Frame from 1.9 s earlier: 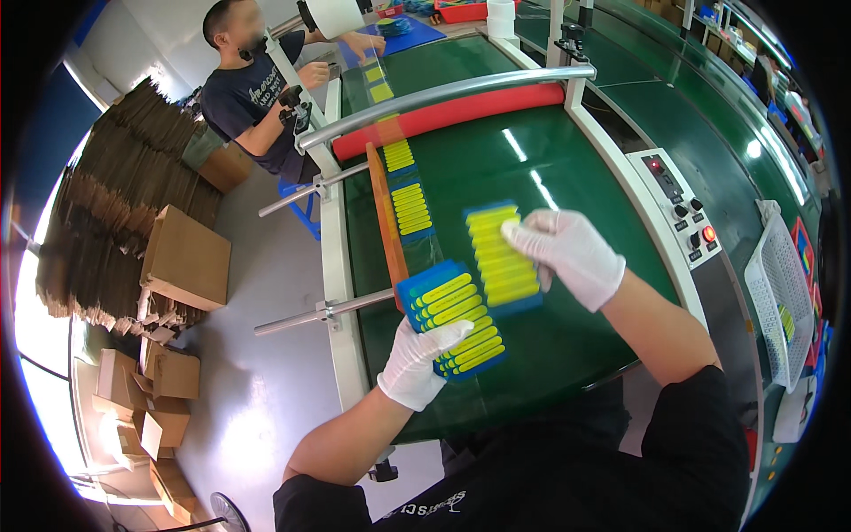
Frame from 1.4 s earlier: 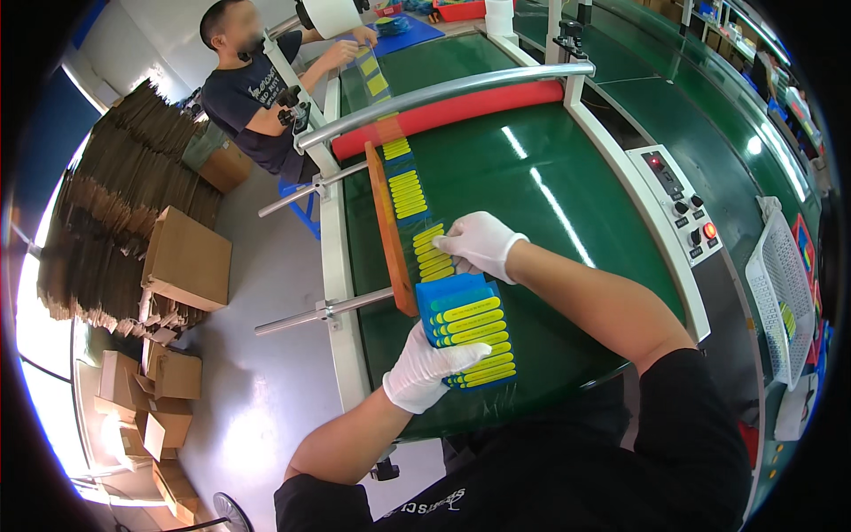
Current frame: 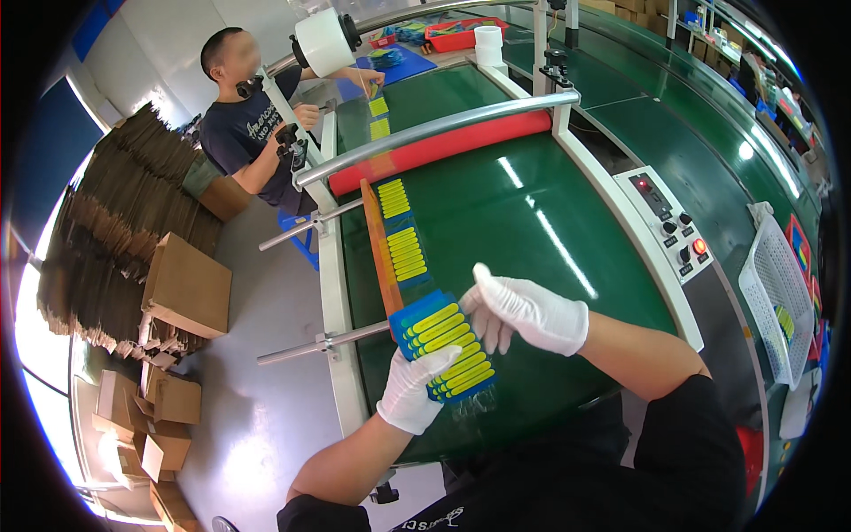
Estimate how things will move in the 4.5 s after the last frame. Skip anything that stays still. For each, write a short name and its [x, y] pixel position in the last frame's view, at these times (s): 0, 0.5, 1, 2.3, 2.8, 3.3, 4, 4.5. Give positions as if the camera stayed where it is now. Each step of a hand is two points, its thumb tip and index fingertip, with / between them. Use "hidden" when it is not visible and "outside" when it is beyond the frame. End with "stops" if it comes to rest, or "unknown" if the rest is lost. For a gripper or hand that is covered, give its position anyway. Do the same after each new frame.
blue sheet with yellow strips: hidden [452, 346] [466, 260] [400, 256] stops
blue sheet with yellow strips: hidden hidden hidden hidden hidden [461, 341] [470, 336] [497, 287]
right hand: [473, 282]/[470, 318] [458, 325]/[478, 339] [474, 233]/[476, 249] [435, 247]/[449, 263] [451, 369]/[475, 346] [463, 346]/[472, 332] [467, 316]/[490, 324] [506, 243]/[501, 272]

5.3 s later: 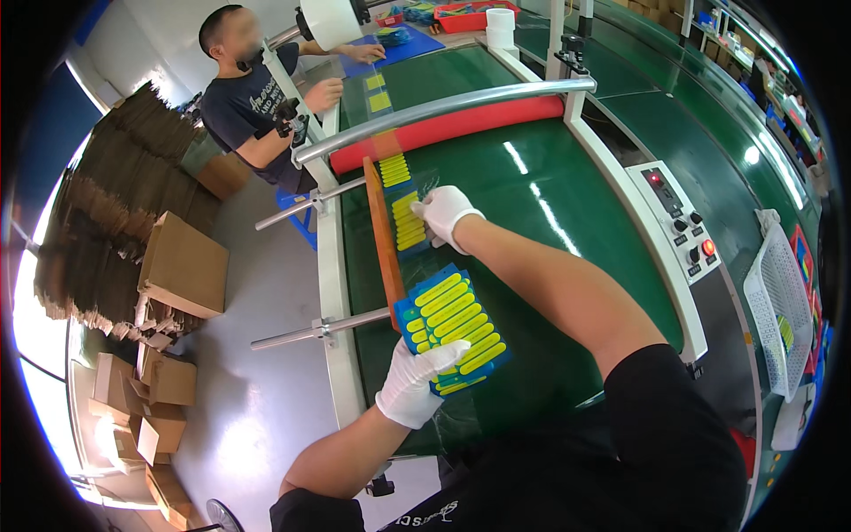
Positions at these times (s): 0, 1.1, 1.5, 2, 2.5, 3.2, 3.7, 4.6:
stack of blue sheets with yellow strips: [451, 331] [427, 325] [431, 336] [438, 342] [450, 344] [460, 344] [460, 343] [449, 344]
blue sheet with yellow strips: [410, 221] [384, 196] [384, 196] [384, 196] [384, 196] [384, 196] [384, 196] hidden
blue sheet with yellow strips: hidden [439, 306] [438, 229] [441, 222] [406, 217] [397, 188] stops
blue sheet with yellow strips: hidden hidden [431, 264] [431, 264] [431, 264] [417, 233] [419, 214] [456, 192]
left hand: [466, 348]/[462, 309] [450, 331]/[445, 296] [455, 338]/[450, 302] [466, 351]/[463, 314] [479, 356]/[475, 323] [488, 359]/[486, 332] [491, 360]/[487, 331] [478, 355]/[474, 327]
right hand: [412, 200]/[417, 217] [435, 276]/[457, 289] [438, 209]/[447, 227] [442, 205]/[450, 223] [407, 210]/[422, 227] [437, 256]/[444, 212] [431, 231]/[445, 204] [462, 189]/[478, 186]

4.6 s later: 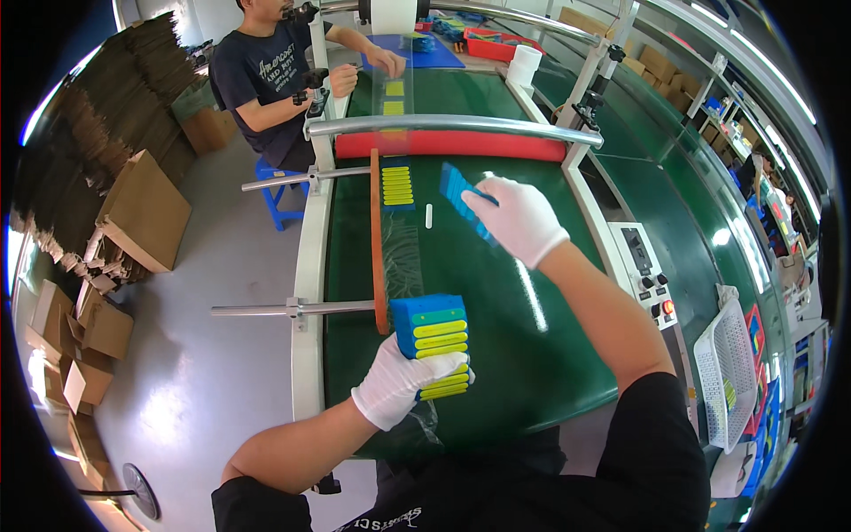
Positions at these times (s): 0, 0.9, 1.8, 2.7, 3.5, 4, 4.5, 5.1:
stack of blue sheets with yellow strips: [432, 346] [459, 372] [461, 371] [450, 396] [443, 386] [460, 404] [477, 406] [479, 403]
blue sheet with yellow strips: [468, 203] [453, 301] stops
single yellow strip: [428, 215] [427, 218] [497, 233] [495, 381] [502, 367] stops
left hand: [461, 360]/[458, 334] [478, 411]/[478, 379] [480, 396]/[479, 370] [466, 451]/[477, 401] [457, 443]/[475, 383] [460, 446]/[475, 392] [476, 442]/[477, 413] [479, 437]/[483, 398]
right hand: [469, 203]/[483, 204] [428, 209]/[433, 206] [508, 228]/[487, 229] [489, 367]/[488, 374] [509, 346]/[504, 347] [497, 375]/[494, 364] [497, 376]/[487, 369] [495, 357]/[505, 356]

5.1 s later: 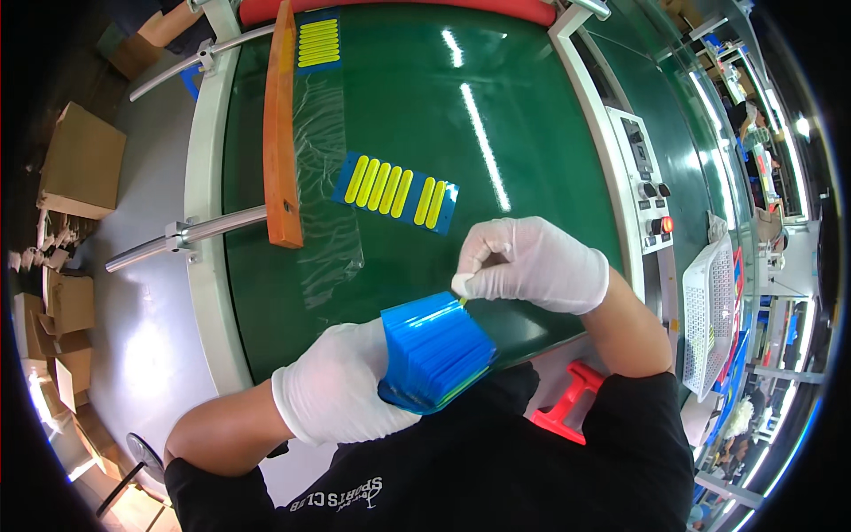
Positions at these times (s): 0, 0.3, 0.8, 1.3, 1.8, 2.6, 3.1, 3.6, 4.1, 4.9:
stack of blue sheets with yellow strips: [435, 352] [455, 384] [464, 386] [457, 359] [395, 289] [378, 235] [375, 234] [406, 339] [414, 332] [433, 330]
blue sheet with yellow strips: [395, 193] [395, 193] [395, 193] [395, 193] [395, 193] [395, 193] [395, 193] [395, 193] [393, 195] [349, 135]
single yellow strip: [463, 301] [439, 184] [417, 203] [403, 199] [397, 203] hidden hidden hidden hidden hidden
left hand: [436, 403]/[440, 344] [439, 404]/[463, 336] [450, 411]/[471, 354] [439, 384]/[458, 320] [430, 331]/[422, 283] [396, 221]/[377, 195] [396, 215]/[379, 190] [447, 382]/[436, 329] [446, 386]/[447, 327] [456, 387]/[466, 340]
right hand: [457, 285]/[471, 279] [446, 160]/[463, 163] [418, 186]/[428, 178] [415, 188]/[426, 178] [409, 198]/[417, 182] [401, 196]/[402, 178] [401, 175]/[422, 149] [366, 190]/[392, 163] [349, 197]/[381, 163] [323, 86]/[343, 92]

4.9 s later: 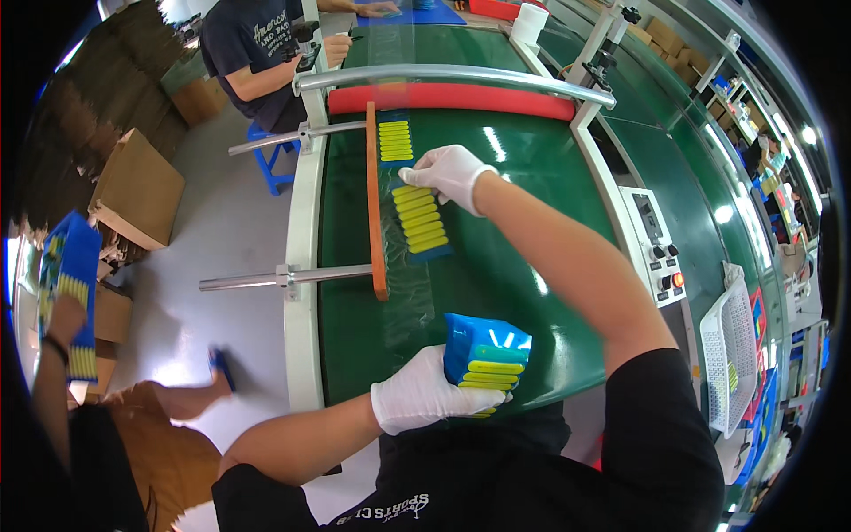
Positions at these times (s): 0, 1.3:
stack of blue sheets with yellow strips: [485, 359] [446, 331]
left hand: [502, 398]/[509, 370] [475, 352]/[468, 322]
right hand: [401, 180]/[414, 185] [515, 308]/[511, 309]

